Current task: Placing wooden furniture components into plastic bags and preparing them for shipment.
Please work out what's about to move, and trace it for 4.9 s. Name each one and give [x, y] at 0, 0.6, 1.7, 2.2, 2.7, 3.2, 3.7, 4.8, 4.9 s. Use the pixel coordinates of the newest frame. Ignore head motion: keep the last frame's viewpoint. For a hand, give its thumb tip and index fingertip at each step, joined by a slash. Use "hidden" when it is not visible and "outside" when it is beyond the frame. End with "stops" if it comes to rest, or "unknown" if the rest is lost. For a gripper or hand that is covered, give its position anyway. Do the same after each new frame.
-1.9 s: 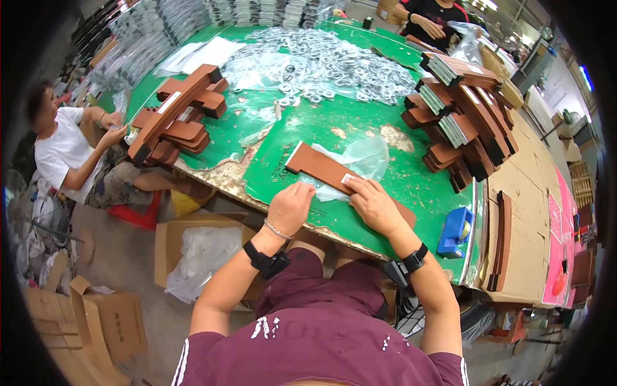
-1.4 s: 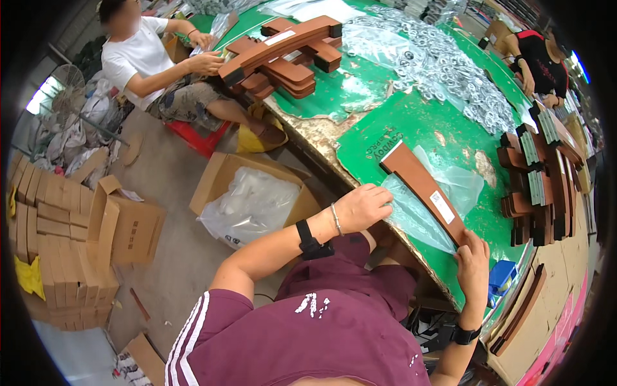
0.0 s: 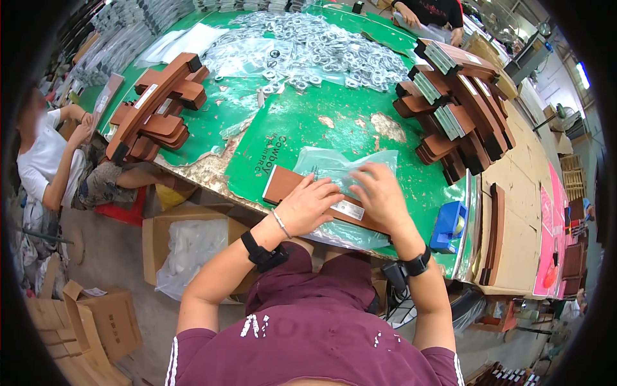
brown wooden leg with white label: [333, 206] [342, 203] [401, 196] [493, 211] [474, 225] stops
plain brown wooden leg: [496, 233] [496, 233] [496, 233] [496, 233] [492, 228] [516, 190] [338, 191] [342, 201] [342, 201]
small translucent plastic sheet: [345, 188] [362, 182] [367, 198] [372, 185] [382, 197] [373, 186] [360, 176] stops
left hand: [328, 218]/[342, 196] [337, 218]/[351, 199] [339, 218]/[357, 199] [343, 220]/[364, 213] [349, 243]/[364, 224] [363, 250]/[380, 222] [328, 245]/[348, 228] [315, 224]/[319, 197] [316, 222]/[320, 195]
right hand: [354, 189]/[359, 172] [372, 191]/[377, 169] [413, 236]/[427, 214] [476, 236]/[487, 233] [483, 248]/[493, 248] [492, 254]/[506, 237] [367, 219]/[367, 202] [381, 209]/[387, 196] [382, 207]/[388, 195]

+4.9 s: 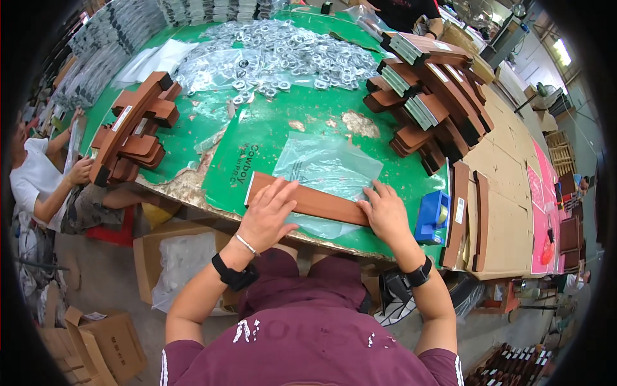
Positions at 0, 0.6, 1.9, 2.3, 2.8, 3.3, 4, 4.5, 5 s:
plain brown wooden leg: [318, 203] [320, 204] [319, 215] [316, 215] [318, 221] [322, 221] [328, 220] [303, 222] hidden
plain brown wooden leg: [483, 219] [483, 219] [483, 219] [483, 219] [483, 219] [483, 219] [480, 210] [316, 197] [311, 211]
small translucent plastic sheet: [326, 179] [330, 181] [321, 187] [318, 186] [313, 192] [312, 186] [317, 184] [320, 177] [320, 177]
left hand: [294, 226]/[295, 199] [297, 215]/[305, 189] [307, 231]/[310, 206] [293, 222]/[286, 213] [290, 208]/[285, 207] [304, 241]/[313, 215] [312, 237]/[310, 205] [229, 196]/[243, 172] [293, 226]/[281, 176]
right hand: [360, 204]/[365, 191] [348, 244]/[346, 238] [346, 248]/[352, 230] [347, 221]/[352, 219] [344, 218]/[350, 219] [340, 221]/[342, 219] [476, 231]/[483, 229] [373, 252]/[379, 223] [348, 234]/[349, 204]

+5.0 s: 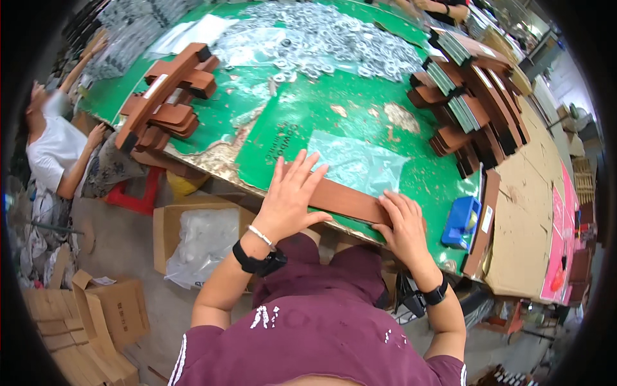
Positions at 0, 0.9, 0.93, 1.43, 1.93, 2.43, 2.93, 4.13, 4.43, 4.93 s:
brown wooden leg with white label: [486, 221] [486, 221] [486, 221] [486, 221] [486, 221] [486, 221] [484, 221] [346, 186] [337, 191] [338, 188]
plain brown wooden leg: hidden hidden hidden hidden hidden [351, 214] [351, 213] [330, 207] [339, 200] [353, 190]
plain brown wooden leg: [347, 201] [356, 207] [356, 207] [350, 203] [350, 205] [355, 203] [355, 203] [333, 199] [341, 194] [355, 185]
small translucent plastic sheet: [357, 166] [357, 166] [357, 166] [341, 162] [332, 183] [345, 199] [344, 202] [334, 210] [327, 219] [327, 219]
left hand: [327, 213]/[322, 161] [338, 219]/[347, 184] [339, 219]/[349, 183] [340, 221]/[354, 188] [336, 222]/[344, 199] [327, 229]/[333, 204] [348, 259]/[361, 229] [352, 256]/[367, 230] [312, 243]/[318, 228] [304, 202]/[289, 169]
right hand: [379, 228]/[385, 198] [394, 226]/[420, 187] [394, 218]/[419, 180] [372, 175]/[375, 163] [367, 214]/[361, 206] [367, 247]/[366, 230] [478, 226]/[491, 221] [410, 233]/[410, 209] [380, 221]/[377, 188] [364, 218]/[366, 173]

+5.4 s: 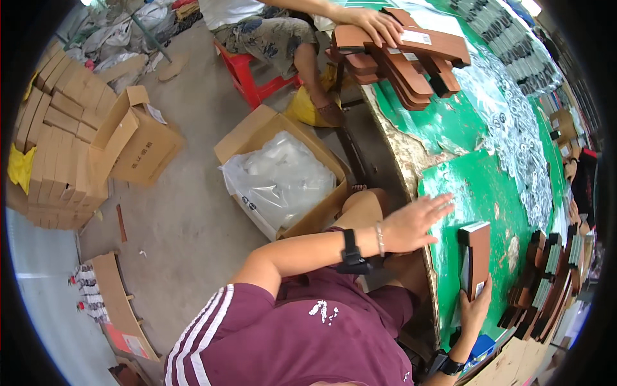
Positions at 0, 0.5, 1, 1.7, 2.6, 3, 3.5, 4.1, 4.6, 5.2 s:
brown wooden leg with white label: [476, 268] [481, 254] stops
stack of clear plastic bags: hidden [287, 174] [287, 174] [287, 174] [293, 184] [294, 182] [294, 178] [287, 172] [274, 168] [259, 156]
left hand: [430, 241]/[449, 204] [285, 218]/[275, 211] [289, 197]/[290, 179] [251, 192]/[248, 193] [284, 158]/[283, 150] [287, 169]/[290, 165] [278, 169]/[281, 163] [269, 163]/[268, 153] [254, 153]/[245, 150] [221, 143]/[217, 135]
right hand: [465, 295]/[492, 273] [420, 245]/[437, 213] [415, 235]/[430, 208] [417, 240]/[432, 211] unknown

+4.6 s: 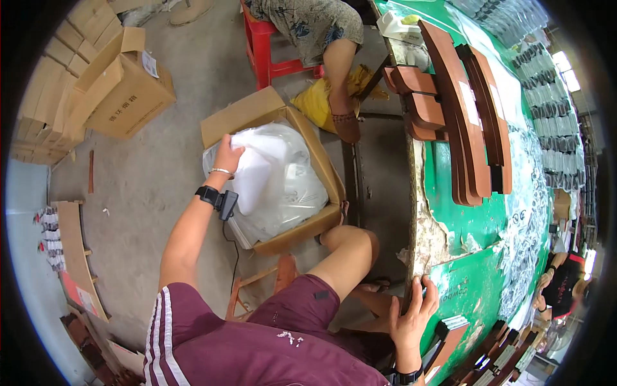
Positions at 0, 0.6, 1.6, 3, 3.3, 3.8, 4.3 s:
stack of clear plastic bags: [262, 174] [245, 188] [239, 201] [426, 324] [438, 354] [491, 342] [522, 246]
left hand: [243, 149]/[233, 141] [201, 151]/[199, 134] [207, 176]/[219, 172] [332, 254]/[362, 248] [352, 282]/[366, 278] [472, 312]/[483, 290] [553, 177]/[550, 153]
right hand: [398, 300]/[419, 280] [339, 287]/[394, 231] [274, 180]/[271, 166] [516, 365]/[520, 347] outside/[518, 372] [529, 377]/[533, 366] [506, 299]/[502, 288]

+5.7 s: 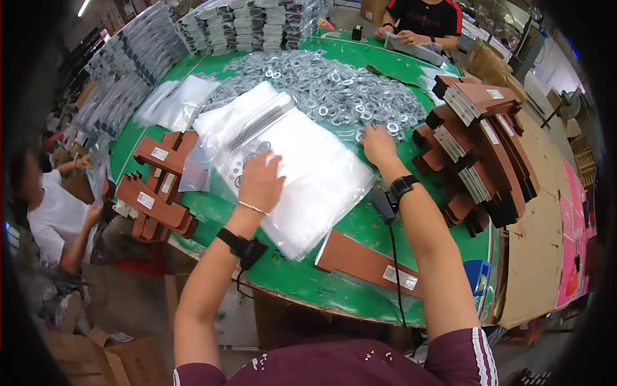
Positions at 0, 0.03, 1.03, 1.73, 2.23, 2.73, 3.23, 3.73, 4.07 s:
stack of clear plastic bags: [284, 166] [284, 166] [282, 160] [276, 162] [276, 157] [269, 168] [287, 172] stops
small packet of metal washers: [364, 135] [363, 135] [359, 144] [365, 175] [334, 170] [332, 141] [310, 199] [311, 209] [342, 181]
left hand: [289, 184]/[278, 163] [295, 183]/[285, 167] [306, 200]/[297, 198] [276, 186]/[280, 172] [268, 190]/[268, 171] [229, 152]/[232, 148] [269, 175]/[266, 164] [293, 195]/[282, 182] [231, 181]/[237, 185]
right hand: [361, 142]/[367, 129] [362, 143]/[368, 131] [361, 149]/[363, 148] [361, 169]/[358, 170] [331, 170]/[336, 165] [332, 140]/[323, 125] [276, 178]/[282, 168] [288, 172]/[297, 191] [332, 158]/[331, 171]

